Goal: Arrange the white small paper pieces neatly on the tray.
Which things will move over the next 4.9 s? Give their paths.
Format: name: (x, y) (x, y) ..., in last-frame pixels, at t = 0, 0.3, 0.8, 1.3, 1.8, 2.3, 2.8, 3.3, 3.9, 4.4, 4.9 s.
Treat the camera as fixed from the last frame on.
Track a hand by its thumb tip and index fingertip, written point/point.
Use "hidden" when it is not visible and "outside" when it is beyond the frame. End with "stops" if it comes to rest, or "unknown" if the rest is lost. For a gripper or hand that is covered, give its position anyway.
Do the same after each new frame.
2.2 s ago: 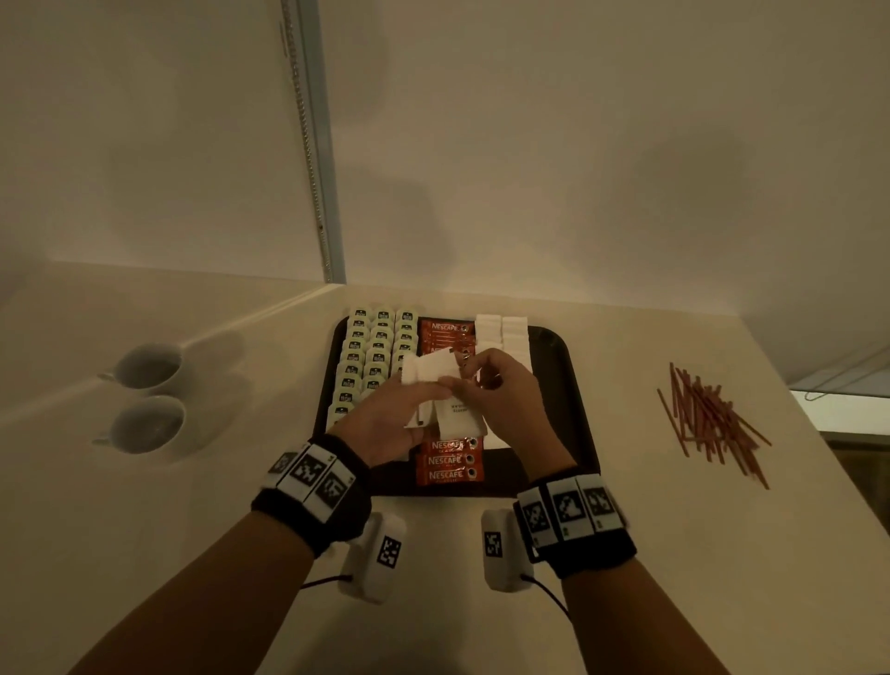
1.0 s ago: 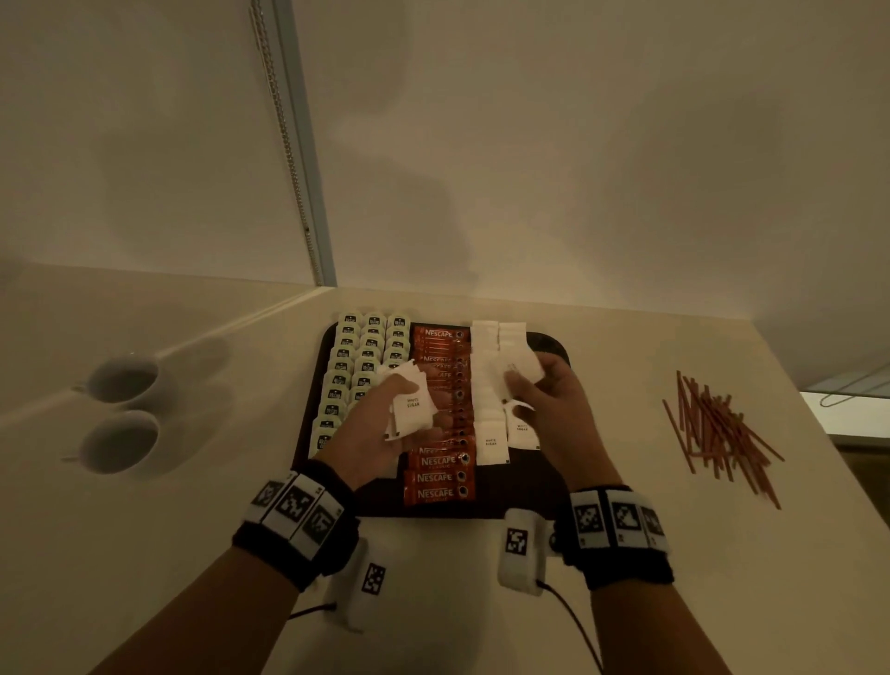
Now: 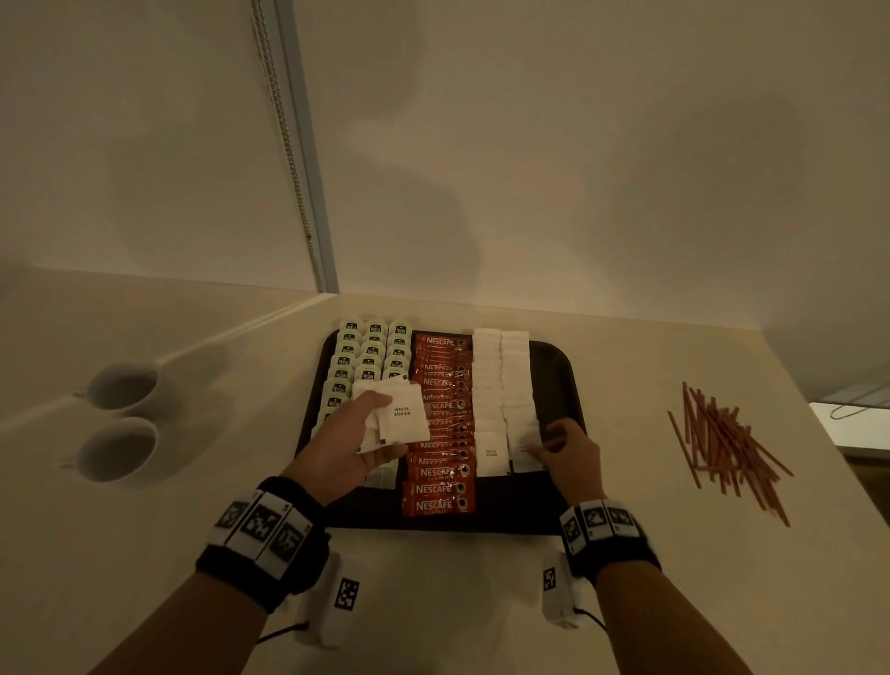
stack of white sugar packets: (389, 413) (398, 409) (388, 413) (381, 413) (385, 412) (377, 403) (380, 404) (376, 410) (384, 409) (369, 405) hidden
white sugar packet: (403, 413) (420, 414) (478, 413) (505, 466) (491, 469) stops
white sugar packet: hidden hidden hidden hidden (397, 411) (420, 406) (429, 402) (538, 451) (525, 466) stops
white sugar packet: hidden hidden hidden hidden hidden hidden hidden hidden (394, 403) (410, 407) (484, 419)
left hand: (390, 397)/(398, 387) (407, 398)/(407, 387) (388, 402)/(410, 388) (380, 403)/(387, 390) (380, 401)/(388, 393) (401, 397)/(404, 381) (416, 412)/(408, 385) (374, 392)/(399, 387) (382, 398)/(394, 391) (393, 390)/(396, 385) (381, 394)/(394, 393)
right hand: (530, 447)/(548, 432) (465, 410)/(471, 409) (494, 419)/(494, 414) (516, 463)/(522, 458) (501, 460)/(508, 461) (429, 406)/(435, 401) (429, 405)/(438, 386) (552, 455)/(551, 443) (535, 457)/(547, 448) (428, 407)/(431, 403) (497, 422)/(498, 422)

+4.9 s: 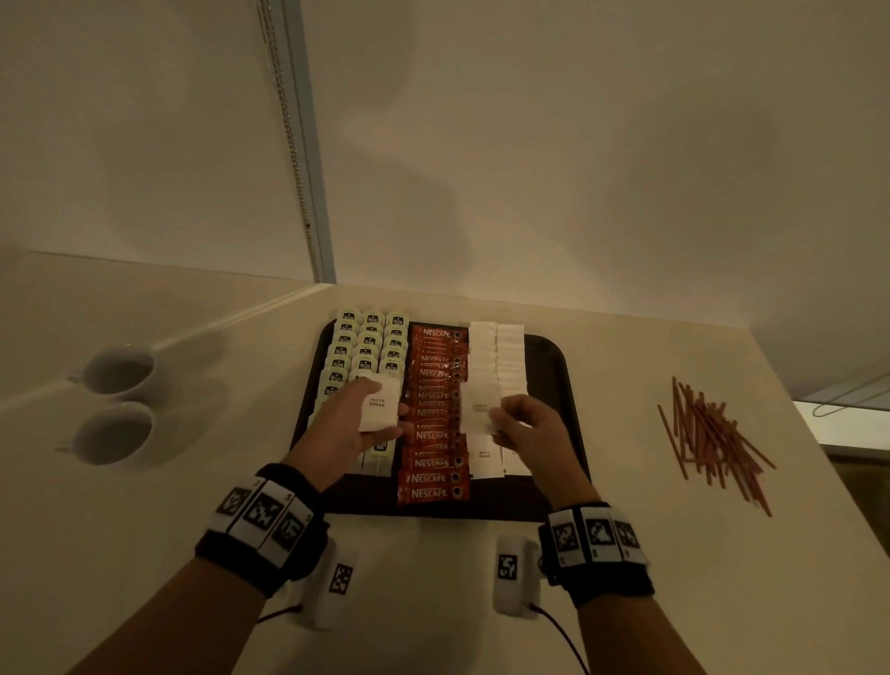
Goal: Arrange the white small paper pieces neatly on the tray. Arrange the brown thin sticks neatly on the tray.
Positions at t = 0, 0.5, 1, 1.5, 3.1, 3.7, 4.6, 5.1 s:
white sugar packet: (480, 408) (487, 468) stops
white sugar packet: (378, 402) (371, 400) (392, 396) (445, 395) (521, 472) stops
left hand: (380, 381)/(392, 381) (367, 385)/(376, 377) (396, 401)/(403, 384) (409, 407)/(414, 402) unknown
right hand: (493, 411)/(494, 411) (501, 468)/(504, 463) (462, 414)/(468, 416) (461, 394)/(461, 391) unknown

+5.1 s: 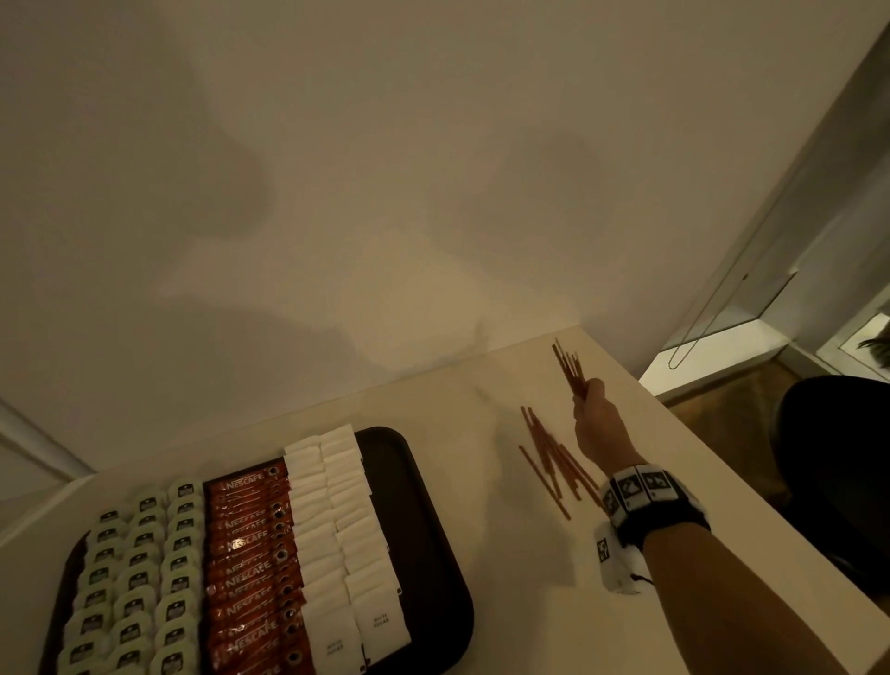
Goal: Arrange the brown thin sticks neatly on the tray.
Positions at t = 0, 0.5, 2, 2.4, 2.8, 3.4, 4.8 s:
large bunch of brown stir sticks: hidden hidden outside outside outside outside (16, 639)

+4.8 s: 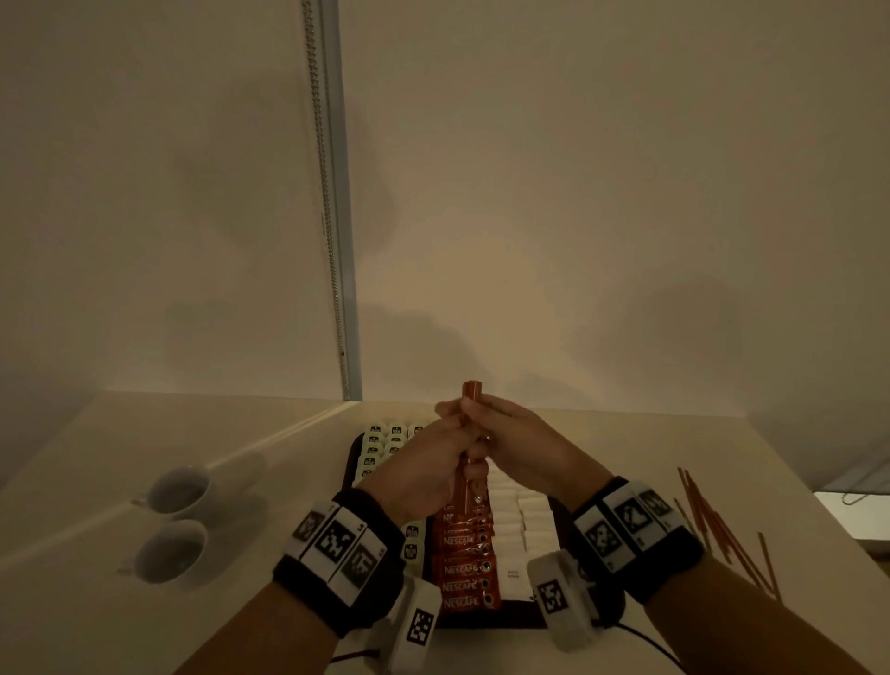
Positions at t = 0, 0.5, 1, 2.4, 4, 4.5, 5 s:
large bunch of brown stir sticks: (469, 438) (556, 423) hidden hidden (562, 482) stops
left hand: (484, 418)/(495, 425) (445, 482)/(454, 480) unknown
right hand: (462, 399)/(439, 413) (550, 387)/(548, 398) unknown

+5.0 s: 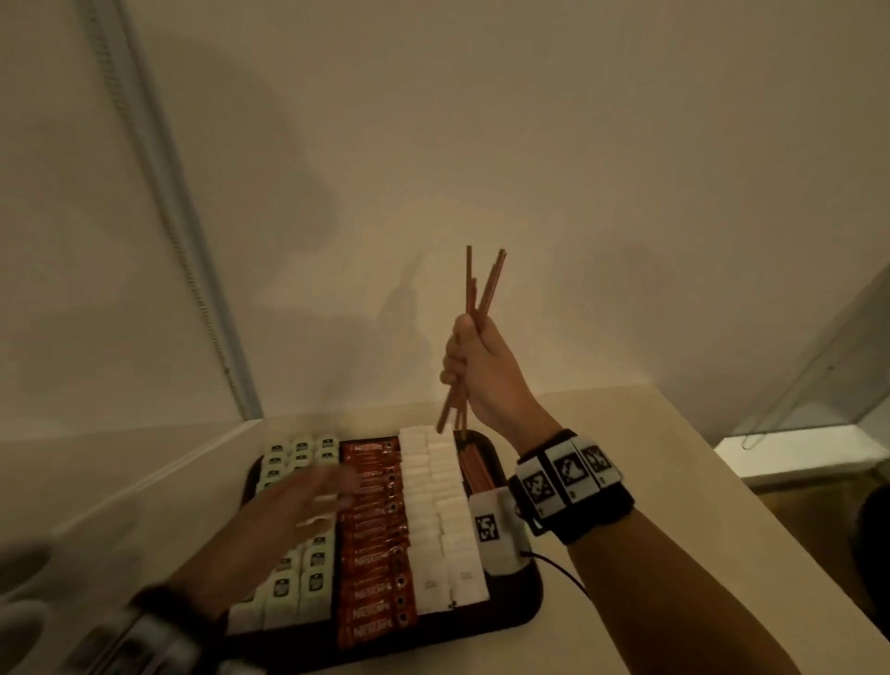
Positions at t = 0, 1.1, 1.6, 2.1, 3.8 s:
small bunch of brown stir sticks: hidden (270, 412) (247, 451) (281, 473) hidden

